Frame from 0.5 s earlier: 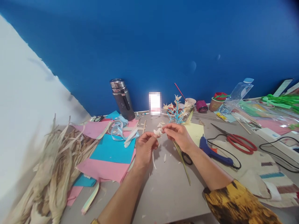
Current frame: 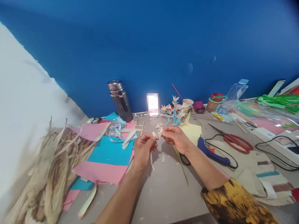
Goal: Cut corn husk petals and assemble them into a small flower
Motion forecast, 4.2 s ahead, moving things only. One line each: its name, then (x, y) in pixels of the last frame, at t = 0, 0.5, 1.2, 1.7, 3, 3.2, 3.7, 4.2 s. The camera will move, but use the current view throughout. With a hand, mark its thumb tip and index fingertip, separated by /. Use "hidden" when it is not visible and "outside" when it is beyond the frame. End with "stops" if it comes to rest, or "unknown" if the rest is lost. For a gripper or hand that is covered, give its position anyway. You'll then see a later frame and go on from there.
small corn husk flower: (156, 134) (157, 136) (157, 135) (156, 134) (161, 136) (161, 136) (161, 136) (165, 140)
left hand: (156, 137)/(155, 140) (157, 139)/(156, 142) (159, 137)/(155, 137) (157, 136)/(156, 139) (162, 140)/(159, 143) (163, 141)/(160, 144) (162, 140)/(160, 143) (166, 144)/(163, 146)
right hand: (161, 133)/(163, 136) (160, 135)/(161, 138) (158, 136)/(159, 140) (157, 135)/(159, 138) (163, 137)/(165, 141) (164, 138)/(165, 141) (168, 139)/(167, 140) (210, 154)/(207, 149)

